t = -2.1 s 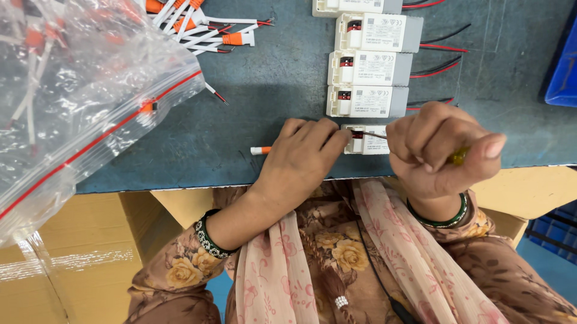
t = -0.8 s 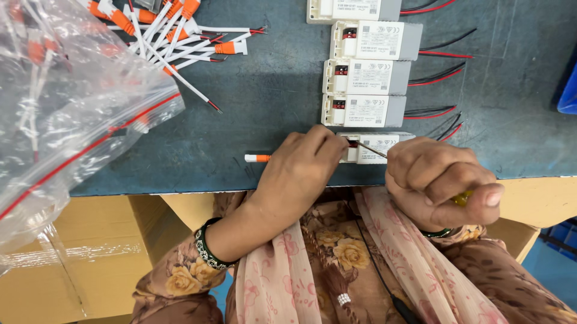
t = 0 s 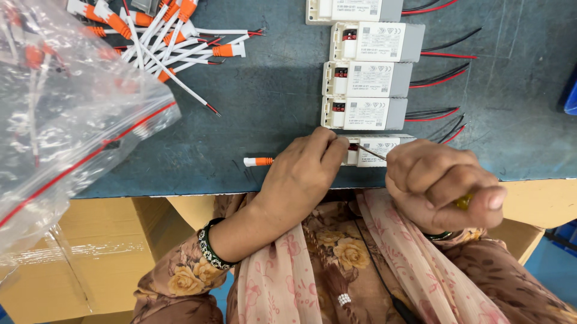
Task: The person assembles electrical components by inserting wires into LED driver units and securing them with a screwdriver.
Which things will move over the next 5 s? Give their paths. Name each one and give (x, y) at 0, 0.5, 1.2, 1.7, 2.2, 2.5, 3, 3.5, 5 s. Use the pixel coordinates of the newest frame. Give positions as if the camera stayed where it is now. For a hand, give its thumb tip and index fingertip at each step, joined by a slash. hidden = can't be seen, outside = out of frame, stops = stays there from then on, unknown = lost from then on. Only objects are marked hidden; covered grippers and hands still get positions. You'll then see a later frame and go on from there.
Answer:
yellow-handled screwdriver: (419, 177) (413, 171) (395, 164) (400, 167) (391, 162) (503, 166) (455, 138) (429, 150) (419, 170)
white cable with orange connector: (269, 161) (269, 149) (260, 160) (257, 178) (260, 180) (262, 180) (262, 178) (261, 171) hidden
left hand: (330, 161)/(340, 142) (335, 151)/(341, 142) (339, 144)/(337, 142) (346, 159)/(341, 151) (348, 157)/(343, 149) (348, 152)/(342, 147) (346, 146)/(339, 143) (347, 145)/(343, 138) (339, 142)/(341, 142)
right hand: (504, 189)/(446, 200) (506, 180)/(430, 187) (367, 169)/(374, 132) (366, 169)/(367, 137) (363, 152)/(364, 143) (497, 148)/(488, 152) outside/(481, 156) (535, 137)/(453, 167) (501, 170)/(436, 188)

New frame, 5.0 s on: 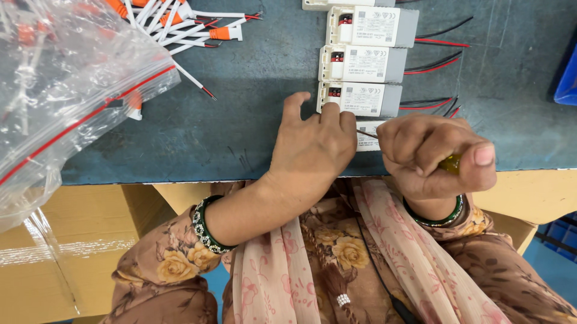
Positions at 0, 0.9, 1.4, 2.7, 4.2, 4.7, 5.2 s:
yellow-handled screwdriver: (415, 151) (413, 151) (402, 147) (393, 147) (437, 129) (431, 137) (423, 141)
left hand: (337, 130)/(339, 130) (337, 133)/(338, 125) (345, 139)/(341, 132) (346, 140)/(340, 133) (346, 139)/(341, 131) (348, 140)/(341, 132) (348, 129)/(348, 123)
right hand: (490, 144)/(431, 169) (488, 144)/(429, 169) (383, 138)/(378, 131) (372, 132)/(363, 131) (538, 105)/(461, 147) (524, 123)/(451, 157) (513, 133)/(442, 160)

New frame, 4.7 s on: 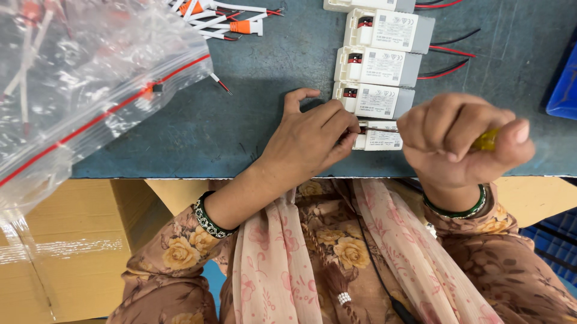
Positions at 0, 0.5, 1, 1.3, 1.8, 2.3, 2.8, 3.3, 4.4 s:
yellow-handled screwdriver: (437, 136) (431, 139) (503, 149) (394, 150) (386, 153) (389, 141) (495, 143) (436, 132) (423, 145)
white cable with orange connector: hidden (295, 188) (318, 173) (308, 179) (304, 185) (301, 187) (291, 191) hidden hidden
left hand: (355, 138)/(350, 130) (356, 127)/(357, 121) (353, 130)/(350, 125) (354, 129)/(350, 122) (354, 129)/(349, 122) (354, 127)/(349, 120) (352, 133)/(348, 126) (351, 133)/(347, 127) (349, 128)/(352, 129)
right hand: (527, 123)/(455, 156) (518, 130)/(447, 158) (442, 153)/(444, 140) (365, 134)/(370, 122) (367, 130)/(371, 128) (368, 132)/(374, 123) (496, 162)/(449, 141) (535, 117)/(467, 140) (487, 140)/(438, 163)

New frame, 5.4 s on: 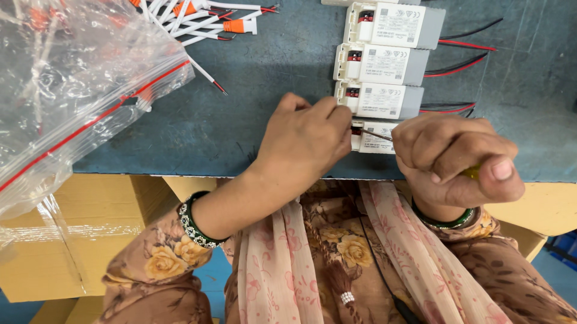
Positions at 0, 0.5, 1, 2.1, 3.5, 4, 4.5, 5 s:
yellow-handled screwdriver: (428, 155) (427, 157) (426, 158) (425, 159) (428, 156) (479, 158) (471, 102) (444, 71)
white and grey LED driver: (379, 138) (380, 138) (385, 139) (379, 140) (384, 138) (385, 149) stops
white cable with orange connector: hidden hidden hidden (264, 171) (299, 148) (298, 156) stops
white cable with orange connector: hidden hidden hidden hidden hidden hidden (280, 31) (347, 74)
left hand: (346, 131)/(340, 127) (346, 132)/(346, 127) (363, 133)/(360, 129) (339, 144)/(342, 133) (336, 138)/(339, 133) (244, 100)/(237, 84) (273, 43)/(267, 30) (338, 85)/(342, 68)
right hand: (500, 157)/(450, 175) (497, 159)/(447, 177) (495, 158)/(444, 175) (502, 165)/(447, 183) (390, 153)/(394, 122) (423, 164)/(437, 119) (407, 97)/(416, 78) (373, 75)/(380, 69)

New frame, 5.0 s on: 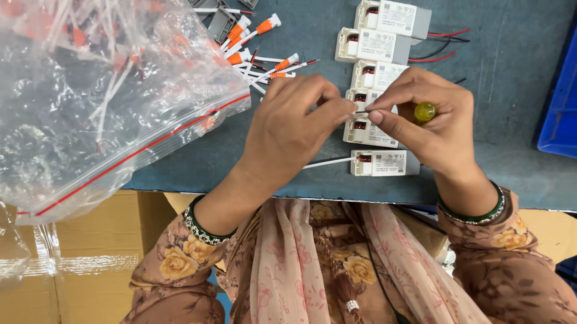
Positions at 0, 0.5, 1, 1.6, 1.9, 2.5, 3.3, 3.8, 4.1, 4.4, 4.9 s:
yellow-handled screwdriver: (424, 112) (417, 115) (424, 124) (478, 98) (464, 124) (424, 139) (418, 148) (440, 148) (440, 139) (437, 126) (420, 137)
white cable with orange connector: (353, 112) (344, 108) (344, 108) (340, 121) (273, 145) (276, 147) (276, 151) (273, 146) stops
left hand: (348, 119)/(351, 107) (358, 113)/(355, 108) (359, 108)/(356, 109) (362, 122)/(354, 121) (355, 123)/(347, 123) (356, 129)/(349, 127) (356, 132)/(350, 129) (351, 133)/(347, 130) (353, 137)/(348, 130) (347, 136)/(349, 135) (350, 138)/(352, 134)
right hand: (372, 114)/(377, 110) (373, 113)/(379, 112) (376, 109)/(382, 104) (443, 97)/(440, 97) outside/(488, 148) (497, 118)/(443, 156) (482, 137)/(437, 167) (515, 133)/(459, 168) (523, 116)/(462, 152) (515, 98)/(458, 140) (485, 116)/(439, 152)

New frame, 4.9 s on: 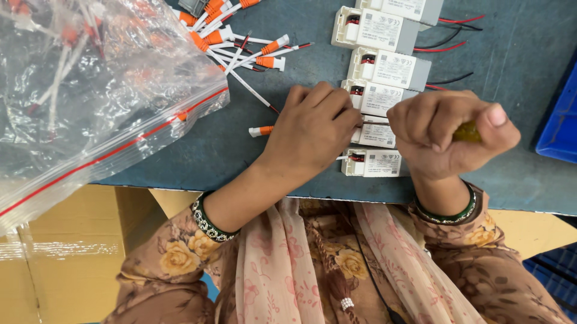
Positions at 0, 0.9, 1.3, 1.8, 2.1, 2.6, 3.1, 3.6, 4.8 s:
yellow-handled screwdriver: (426, 129) (423, 132) (420, 138) (421, 141) (421, 142) (475, 128) (468, 112) (470, 114) (456, 109)
white cable with orange connector: (269, 131) hidden hidden (346, 134) (268, 140) (268, 117) (309, 116) stops
white cable with orange connector: hidden hidden hidden hidden hidden hidden hidden (269, 34) (340, 92)
left hand: (351, 127)/(353, 123) (349, 128)/(347, 122) (351, 129)/(348, 121) (340, 140)/(347, 127) (342, 136)/(344, 131) (329, 126)/(341, 116) (286, 67)/(281, 66) (281, 35)/(285, 37) (389, 88)/(390, 66)
right hand: (498, 110)/(444, 145) (499, 116)/(441, 149) (497, 124)/(437, 158) unknown

